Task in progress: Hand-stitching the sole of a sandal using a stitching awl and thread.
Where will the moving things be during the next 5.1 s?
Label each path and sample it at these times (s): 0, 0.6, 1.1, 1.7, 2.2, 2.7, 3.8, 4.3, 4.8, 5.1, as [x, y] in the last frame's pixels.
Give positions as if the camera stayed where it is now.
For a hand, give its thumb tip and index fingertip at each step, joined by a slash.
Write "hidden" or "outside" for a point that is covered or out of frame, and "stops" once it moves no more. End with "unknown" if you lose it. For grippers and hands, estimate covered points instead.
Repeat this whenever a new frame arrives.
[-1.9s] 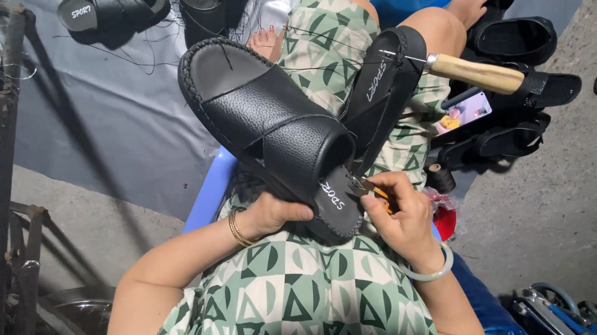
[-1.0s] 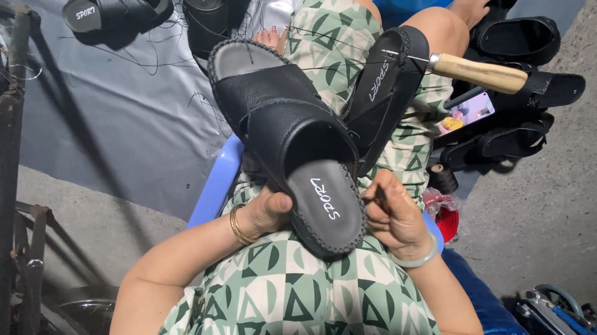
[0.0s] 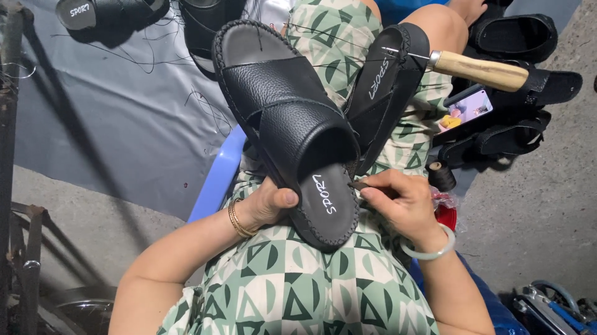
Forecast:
black cross-strap sandal with stitched edge: [287, 133] [282, 126] [280, 120] [285, 124] [286, 124] [279, 123] [177, 104] stops
wooden-handled stitching awl: [466, 68] [466, 68] [466, 68] [466, 68] [466, 68] [466, 68] [466, 68] [466, 68] [466, 68] [452, 68]
small orange thread snips: [362, 186] [360, 183] [364, 181] [376, 184] [373, 189] [370, 176] hidden hidden hidden hidden
left hand: [304, 193]/[329, 157] [317, 201]/[332, 166] [312, 200]/[325, 169] [308, 189]/[332, 156] [308, 193]/[333, 149] [312, 209]/[325, 167] [175, 137]/[164, 146] [237, 80]/[226, 77] [397, 42]/[381, 54] [389, 88]/[385, 87]
right hand: [361, 188]/[363, 180] [361, 189]/[367, 179] [360, 184]/[366, 179] [371, 189]/[379, 175] [381, 193]/[376, 188] [346, 174]/[355, 170] [473, 195]/[473, 201] [428, 190]/[442, 190] [589, 111]/[570, 105] [438, 58]/[444, 27]

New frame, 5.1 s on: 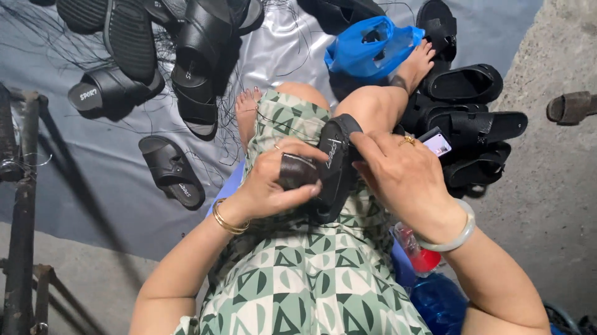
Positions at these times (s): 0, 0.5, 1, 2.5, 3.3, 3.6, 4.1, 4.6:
black sandal with partly stitched sole: [334, 167] [333, 164] [335, 160] [332, 194] [336, 181] stops
wooden-handled stitching awl: [384, 148] [368, 147] [380, 151] [375, 172] [389, 211] [383, 210] [381, 203] [378, 203]
black stitching thread: [280, 130] [274, 117] [277, 116] [243, 194] stops
left hand: [320, 186]/[318, 184] [325, 142]/[326, 120] [324, 148]/[328, 120] [304, 232]/[292, 239] [336, 199]/[304, 188] [334, 203]/[321, 166] [335, 205]/[331, 159] [331, 203]/[326, 157]
right hand: [358, 156]/[356, 138] [358, 149]/[352, 129] [392, 164]/[360, 129] [347, 194]/[350, 170] [376, 219]/[357, 204] [393, 222]/[343, 204] [361, 210]/[342, 198] [350, 210]/[334, 198]

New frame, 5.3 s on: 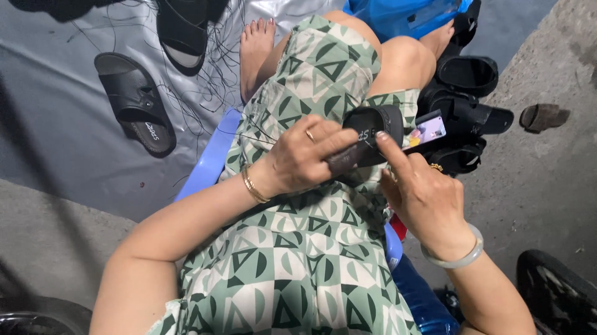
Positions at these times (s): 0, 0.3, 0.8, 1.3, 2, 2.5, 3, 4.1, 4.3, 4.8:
black sandal with partly stitched sole: [368, 136] [373, 138] [375, 137] [379, 139] [373, 140] [373, 140] [373, 140] [373, 140] [373, 140] [382, 141]
wooden-handled stitching awl: [394, 167] [400, 158] [404, 160] [442, 195] [431, 185] [408, 204] hidden [500, 171] [449, 180] [439, 181]
black stitching thread: [261, 140] [348, 147] [356, 142] [389, 160] [389, 164] [380, 178] [430, 157] [334, 124] [253, 105] [293, 122]
left hand: [354, 154]/[352, 149] [366, 153]/[350, 147] [365, 153]/[372, 132] [375, 151]/[397, 133] [338, 129]/[315, 120] [389, 222]/[383, 209] [347, 138]/[325, 134] [300, 117]/[315, 100] [139, 24]/[141, 25] [387, 171]/[395, 111]
right hand: [385, 169]/[385, 137] [397, 163]/[395, 140] [394, 167]/[403, 140] [462, 207]/[425, 173] [410, 179]/[413, 173] [406, 202]/[382, 179] unknown

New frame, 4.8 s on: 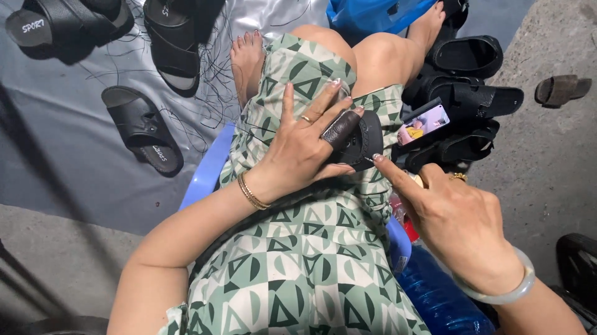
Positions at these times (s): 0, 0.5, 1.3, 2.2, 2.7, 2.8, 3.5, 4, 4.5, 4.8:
black sandal with partly stitched sole: [353, 142] [363, 145] [356, 146] [361, 145] [366, 146] [367, 146] [375, 149] stops
wooden-handled stitching awl: [410, 178] [409, 169] [397, 164] [398, 171] [420, 174] [431, 183] [426, 193] [469, 201] [459, 193] [453, 187]
black stitching thread: [257, 130] [257, 130] [344, 154] [345, 151] [375, 153] [382, 162] [388, 170] [408, 181] [400, 154] [308, 117]
left hand: [358, 172]/[358, 112] [366, 175]/[338, 153] [336, 181]/[321, 189] [354, 159]/[360, 110] [351, 181]/[367, 138] [346, 167]/[350, 149] [334, 127]/[327, 135] [365, 180]/[369, 166] [350, 149]/[350, 148] [251, 17]/[258, 45]
right hand: [410, 184]/[382, 154] [413, 182]/[387, 147] [383, 170]/[381, 143] [404, 167]/[360, 145] [429, 188]/[393, 153] [447, 196]/[401, 156] [386, 198]/[413, 161] [439, 191]/[450, 148] [450, 158]/[454, 133] [441, 178]/[445, 187]

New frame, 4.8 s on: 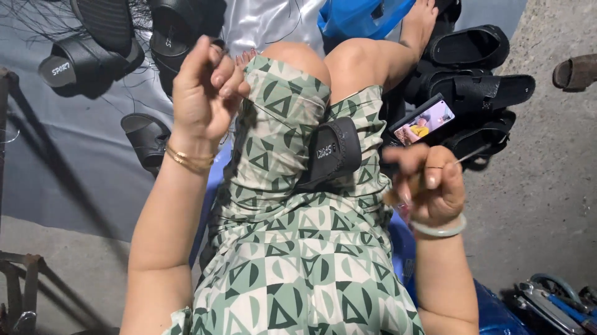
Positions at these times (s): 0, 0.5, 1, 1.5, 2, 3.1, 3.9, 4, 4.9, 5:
black sandal with partly stitched sole: [332, 153] [337, 159] [326, 201] [347, 225] [387, 203] [334, 171] [336, 156] [336, 156] [333, 154] [330, 154]
wooden-handled stitching awl: [424, 182] [461, 204] [374, 160] [378, 215] hidden [390, 189] [374, 187] [375, 187] [364, 178] [363, 178]
black stitching thread: [280, 126] [375, 175] [210, 139] hidden hidden hidden hidden hidden hidden hidden
left hand: [208, 43]/[218, 66] [338, 182]/[325, 171] [81, 111]/[82, 108] [322, 232]/[316, 207] [310, 215]/[310, 209] [326, 200]/[330, 149] [335, 181]/[326, 148] [336, 183]/[330, 143] [335, 181]/[335, 131] [333, 183]/[335, 131]
right hand: [411, 174]/[417, 182] [461, 182]/[434, 199] [351, 168]/[347, 143] [351, 213]/[362, 189] [360, 208]/[377, 195] [375, 194]/[369, 167] [369, 197]/[353, 169] [369, 197]/[353, 168] [355, 185]/[341, 158] [351, 183]/[342, 159]

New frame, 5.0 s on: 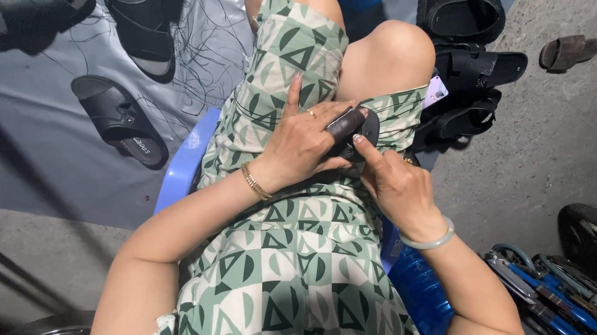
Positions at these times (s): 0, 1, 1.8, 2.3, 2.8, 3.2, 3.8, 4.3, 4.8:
wooden-handled stitching awl: [382, 162] [403, 173] [381, 180] [522, 201] [405, 185] [406, 195] [439, 214] [505, 196] [415, 154]
black stitching thread: hidden hidden [361, 175] [416, 174] [373, 169] [288, 102] [396, 181] [245, 133] hidden
left hand: [354, 168]/[359, 110] [333, 175]/[358, 136] [337, 144]/[330, 134] [336, 161]/[325, 139] [323, 86]/[327, 108] outside/[224, 29] [367, 162]/[369, 113] [126, 93]/[152, 78] [322, 164]/[310, 155]
right hand: [367, 166]/[363, 141] [402, 190]/[378, 151] [356, 182]/[374, 169] [493, 192]/[499, 168] [392, 180]/[397, 162] [426, 171]/[421, 192] [463, 196]/[445, 214] [486, 174]/[472, 177] [378, 140]/[383, 127]

